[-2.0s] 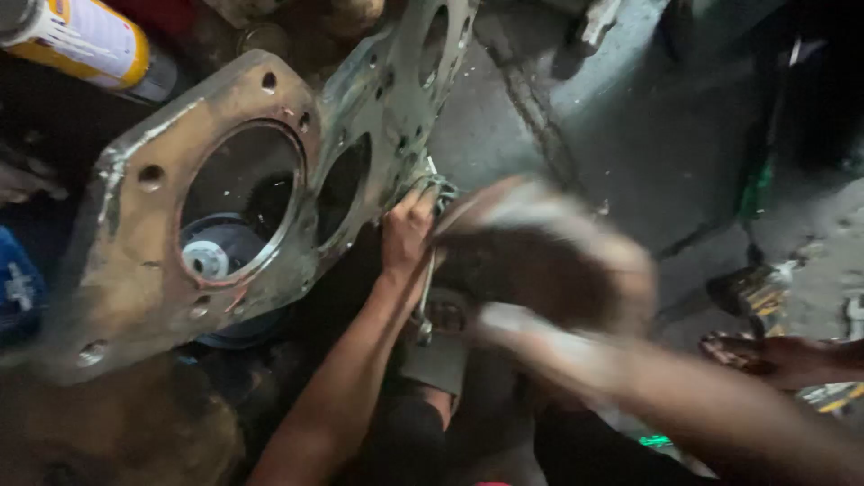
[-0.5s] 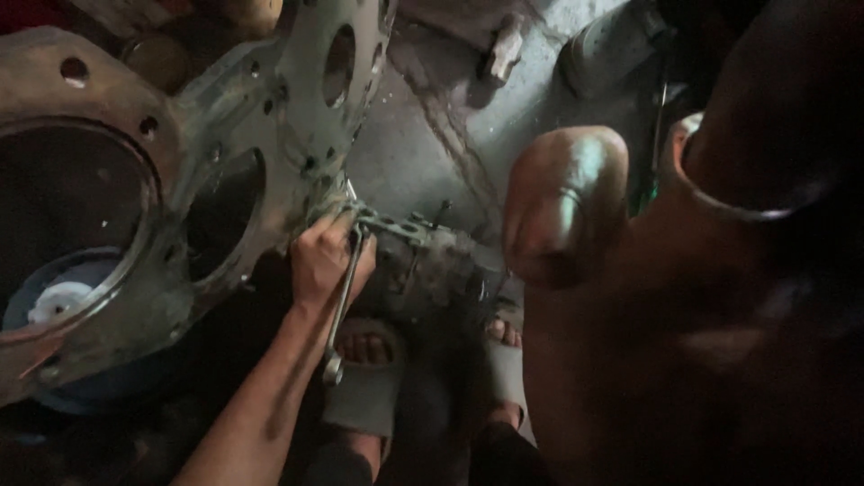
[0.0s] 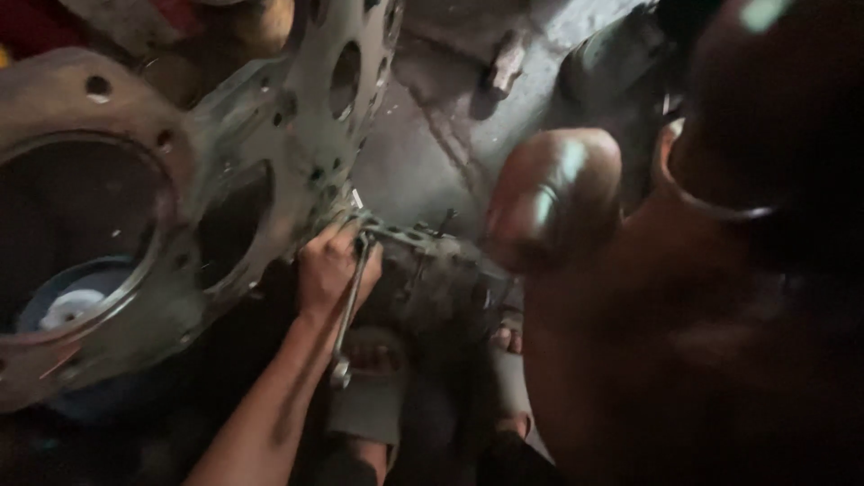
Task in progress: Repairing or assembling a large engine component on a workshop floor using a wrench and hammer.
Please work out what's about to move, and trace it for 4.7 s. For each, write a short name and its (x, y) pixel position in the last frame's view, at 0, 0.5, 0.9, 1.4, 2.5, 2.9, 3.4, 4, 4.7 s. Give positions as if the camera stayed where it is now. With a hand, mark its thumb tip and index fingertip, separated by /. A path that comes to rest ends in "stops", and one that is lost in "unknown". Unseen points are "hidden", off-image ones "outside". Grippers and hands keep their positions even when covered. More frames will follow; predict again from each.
silver double-ended ring wrench: (352, 305) (359, 306) (364, 301) (360, 311) (363, 306) (375, 289) (378, 288) (373, 310) (389, 323)
left hand: (373, 242)/(365, 228) (385, 254)/(367, 226) (382, 250)/(370, 238) (369, 243)/(370, 219) (383, 250)/(368, 227) (385, 247)/(368, 222) (389, 235)/(372, 211) (390, 250)/(375, 255) (380, 249)/(370, 231)

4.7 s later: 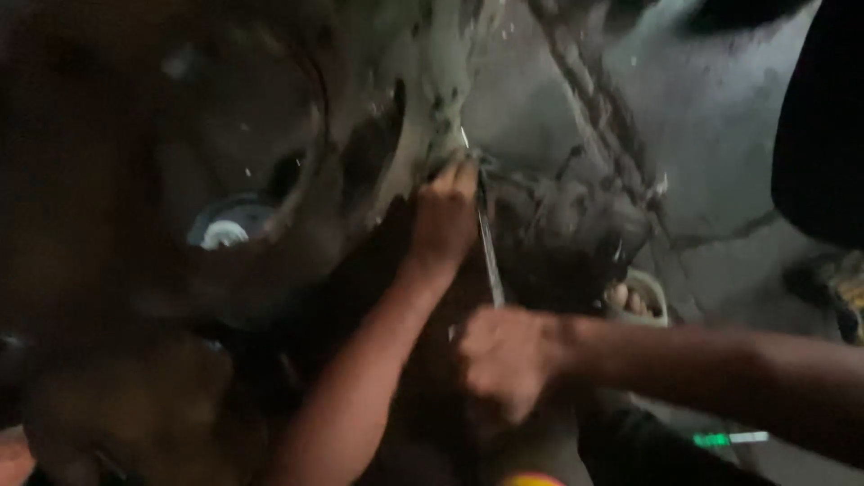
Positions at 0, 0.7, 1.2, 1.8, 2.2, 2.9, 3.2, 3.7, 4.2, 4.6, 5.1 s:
silver double-ended ring wrench: (489, 257) (543, 262) (621, 184) (634, 168) (565, 122) (496, 261) (483, 244) (474, 239) (474, 239) (469, 234) (465, 237)
left hand: (482, 184)/(473, 165) (494, 182)/(477, 152) (475, 177)/(485, 156) (493, 188)/(468, 130) (491, 198)/(452, 165) (470, 188)/(467, 163) (484, 193)/(471, 157) (494, 199)/(474, 160) (496, 191)/(475, 155) (489, 187)/(474, 161) (499, 201)/(481, 167)
right hand: (483, 426)/(508, 391) (534, 275)/(521, 247) (608, 168)/(599, 167) (604, 151)/(605, 140) (541, 113)/(538, 145) (506, 281)/(488, 243) (494, 262)/(478, 218) (428, 385)/(425, 362) (429, 382)/(436, 362) (536, 153)/(517, 148) (495, 229)/(488, 206)

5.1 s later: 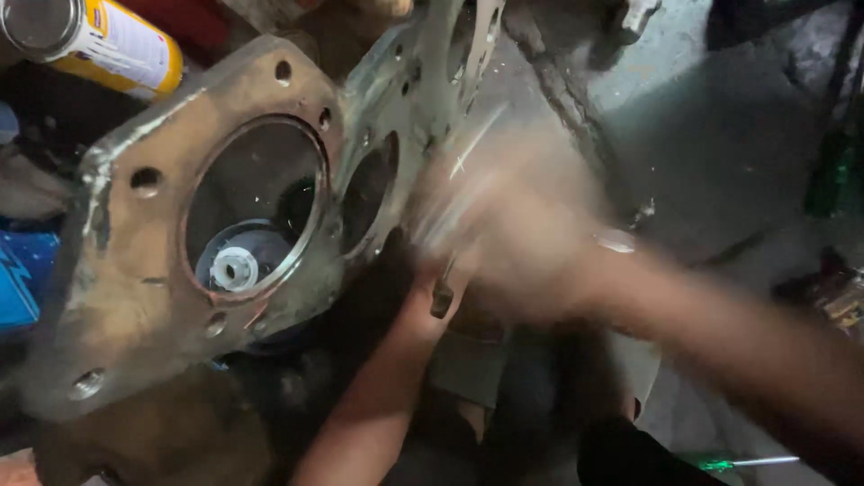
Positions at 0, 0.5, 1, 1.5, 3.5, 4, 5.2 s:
silver double-ended ring wrench: (452, 257) (460, 284) (454, 264) (456, 263) hidden (450, 270) (575, 176)
left hand: (484, 221)/(464, 189) (483, 228)/(467, 199) (474, 202)/(458, 179) (478, 207)/(461, 186) (480, 218)/(467, 194) (484, 210)/(467, 189) (459, 221)/(473, 183)
right hand: (473, 253)/(466, 230) (501, 162)/(481, 140) (461, 196)/(438, 155) (564, 58)/(525, 61) (456, 315)/(439, 286) (485, 290)/(455, 241) (554, 181)/(550, 175)

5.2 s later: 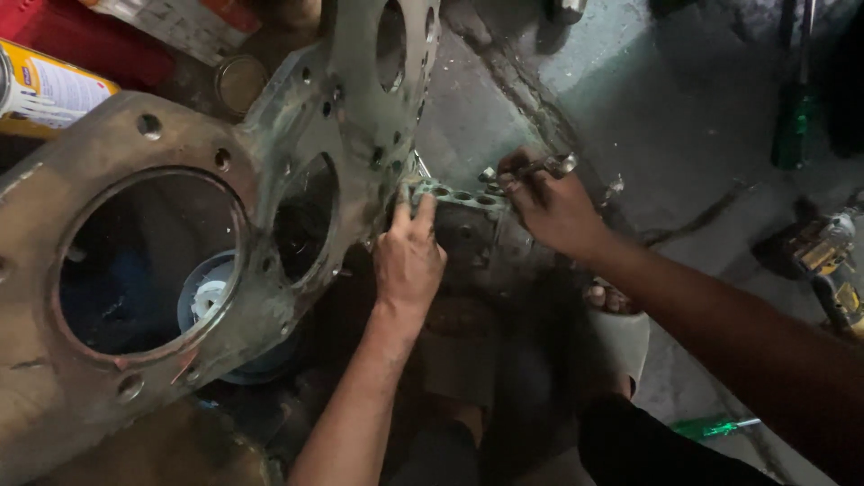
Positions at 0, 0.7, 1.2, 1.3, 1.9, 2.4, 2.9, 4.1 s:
silver double-ended ring wrench: (529, 170) (531, 148) (471, 184) (474, 177) (441, 218) (435, 205) (442, 210) (422, 265)
left hand: (423, 231)/(429, 192) (437, 231)/(409, 180) (441, 220)/(418, 191) (439, 218)/(417, 190) (429, 229)/(419, 195) (425, 270)/(406, 265) (433, 223)/(414, 195) (435, 221)/(416, 201)
right hand: (508, 179)/(505, 173) (503, 171)/(498, 174) (450, 210)/(447, 203) (456, 206)/(449, 198) (438, 251)/(422, 213) (431, 229)/(427, 216) (435, 231)/(439, 220) (407, 165)/(397, 149)

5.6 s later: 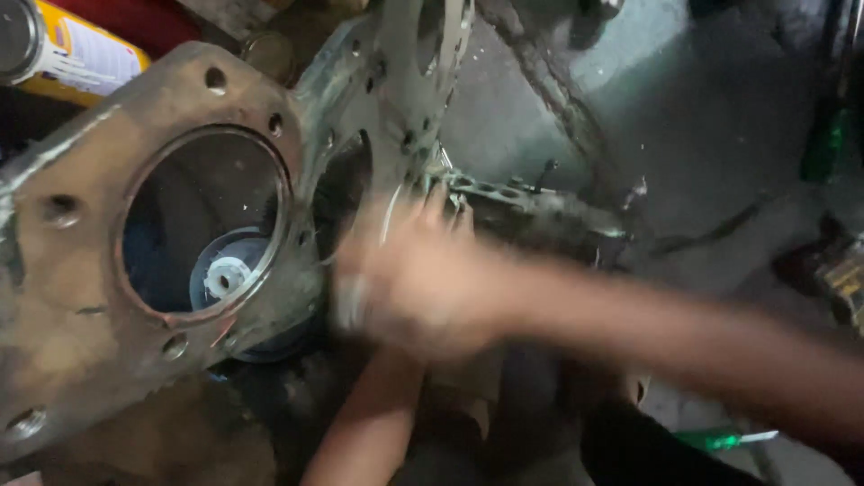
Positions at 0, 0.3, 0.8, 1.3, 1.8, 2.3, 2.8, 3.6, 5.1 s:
silver double-ended ring wrench: hidden (435, 273) (430, 292) (441, 294) (495, 219) (447, 186) (429, 245) (576, 184) (601, 189)
left hand: (459, 210)/(443, 187) (456, 213)/(440, 191) (459, 217)/(435, 193) (438, 218)/(429, 191) (459, 216)/(429, 189) (450, 214)/(431, 197) (459, 216)/(443, 196) (447, 231)/(448, 212) (471, 216)/(473, 206)
right hand: (375, 307)/(356, 277) (399, 239)/(361, 178) (468, 293)/(440, 259) (474, 270)/(435, 261) (484, 226)/(468, 215) (458, 214)/(444, 204) (432, 296)/(402, 230) (535, 173)/(530, 184) (571, 177)/(561, 188)

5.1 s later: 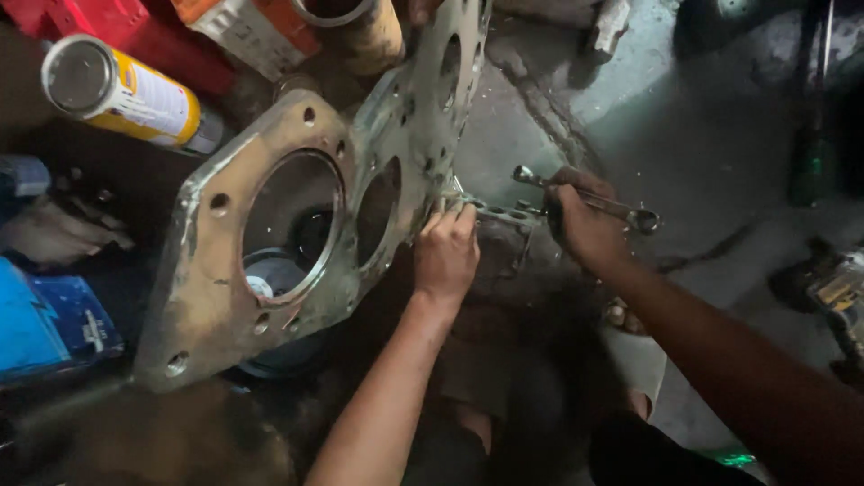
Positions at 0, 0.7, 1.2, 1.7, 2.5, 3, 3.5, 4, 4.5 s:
silver double-ended ring wrench: (586, 197) (586, 190) (590, 205) (500, 159) (492, 143) (489, 244) (505, 167) (500, 147) (507, 214)
left hand: (468, 224)/(470, 215) (460, 224)/(466, 209) (458, 252)/(436, 215) (468, 239)/(433, 210) (466, 232)/(432, 216) (467, 232)/(433, 216) (464, 235)/(431, 214) (459, 230)/(429, 208) (466, 236)/(431, 215)
right hand: (558, 186)/(550, 196) (557, 179)/(548, 190) (553, 198)/(542, 203) (498, 149)/(491, 174) (485, 161)/(487, 167) (478, 251)/(476, 237) (503, 161)/(501, 181) (480, 178)/(481, 176) (492, 228)/(487, 222)

